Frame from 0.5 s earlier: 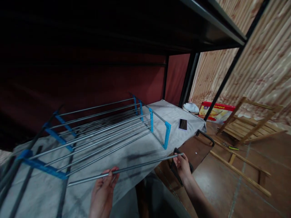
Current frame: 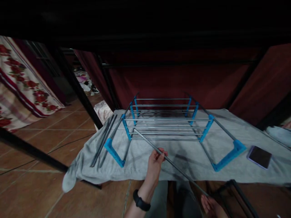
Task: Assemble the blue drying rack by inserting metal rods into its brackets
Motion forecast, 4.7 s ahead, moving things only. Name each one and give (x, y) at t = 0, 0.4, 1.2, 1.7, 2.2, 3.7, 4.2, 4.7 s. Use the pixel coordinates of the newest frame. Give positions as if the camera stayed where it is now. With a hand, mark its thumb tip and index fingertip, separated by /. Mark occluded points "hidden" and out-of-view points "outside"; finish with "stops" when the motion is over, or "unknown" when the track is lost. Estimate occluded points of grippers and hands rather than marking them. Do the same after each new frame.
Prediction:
gray metal rod: (166, 158) (159, 151) (160, 127) (182, 155) (177, 161) (177, 167) (172, 169) (165, 163)
left hand: (165, 154)/(163, 151) (163, 154)/(163, 150) (169, 163)/(168, 159) (156, 161)/(162, 158) (151, 159)/(155, 158) (140, 156)/(136, 152) (137, 156)/(134, 157) (134, 153)/(134, 155)
right hand: (208, 200)/(211, 202) (189, 198)/(190, 198) (171, 189)/(168, 188) (201, 167)/(200, 162) (223, 165)/(223, 165) (237, 187)/(247, 192) unknown

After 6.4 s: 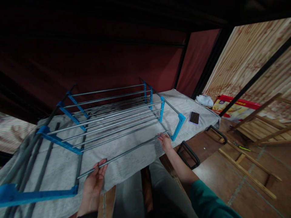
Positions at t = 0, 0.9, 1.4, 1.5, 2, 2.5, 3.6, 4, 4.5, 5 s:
left hand: (100, 167)/(99, 164) (101, 167)/(97, 169) (99, 167)/(98, 167) (99, 167)/(98, 167) (99, 166)/(99, 167) (100, 167)/(100, 167) (100, 167)/(98, 171) (99, 167)/(97, 172) (99, 167)/(98, 170) (99, 168)/(98, 169)
right hand: (161, 134)/(163, 136) (161, 134)/(162, 136) (161, 134)/(162, 136) (161, 134)/(162, 136) (160, 134)/(162, 136) (160, 135)/(161, 137) (159, 138)/(162, 138) stops

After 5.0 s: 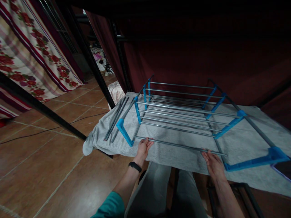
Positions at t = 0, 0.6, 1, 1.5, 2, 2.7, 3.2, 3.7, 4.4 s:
gray metal rod: (175, 145) (175, 143) (174, 141) (171, 133) (165, 127) (157, 119) (161, 114) (194, 132) (191, 145)
left hand: (149, 139)/(148, 139) (150, 140)/(150, 138) (151, 137)/(150, 135) (160, 128)/(157, 125) (166, 126)/(163, 121) (168, 125)/(166, 120) (176, 131)/(175, 126) (173, 138)/(175, 133) (168, 142)/(171, 140)
right hand: (209, 153)/(211, 155) (211, 150)/(212, 154) (213, 151)/(221, 151) (213, 152)/(220, 153) (208, 153)/(208, 150) (194, 152)/(194, 149) (179, 152)/(178, 149) (203, 145)/(203, 142) (257, 156)/(248, 150)

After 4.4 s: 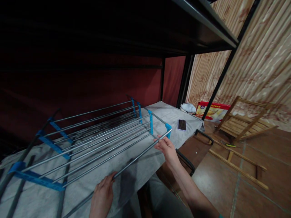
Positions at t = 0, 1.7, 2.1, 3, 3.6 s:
gray metal rod: (131, 163) (151, 175) (152, 180) (132, 210) (139, 196)
left hand: (112, 181)/(117, 173) outside outside outside outside
right hand: (160, 140)/(158, 138) (186, 146)/(188, 144) (188, 152)/(190, 150) unknown

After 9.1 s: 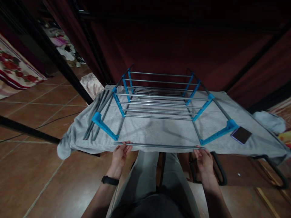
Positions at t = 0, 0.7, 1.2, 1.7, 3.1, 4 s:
gray metal rod: (160, 146) (162, 145) (157, 145) (135, 133) (174, 134) (171, 139)
left hand: (126, 144)/(126, 143) (132, 143)/(134, 142) (135, 144)/(135, 142) (140, 135)/(138, 131) (155, 135)/(162, 132) (144, 137)/(146, 136)
right hand: (199, 150)/(205, 150) (202, 148)/(207, 148) (202, 150)/(207, 151) (181, 143)/(183, 142) (228, 142)/(226, 139) (224, 147)/(228, 149)

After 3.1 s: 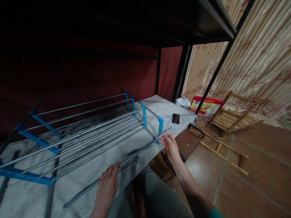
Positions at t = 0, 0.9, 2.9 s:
gray metal rod: (130, 159) (132, 164) (128, 179)
left hand: (113, 174)/(120, 163) (100, 189)/(104, 184) outside
right hand: (165, 136)/(165, 134) (168, 139)/(173, 138) (163, 149)/(167, 147)

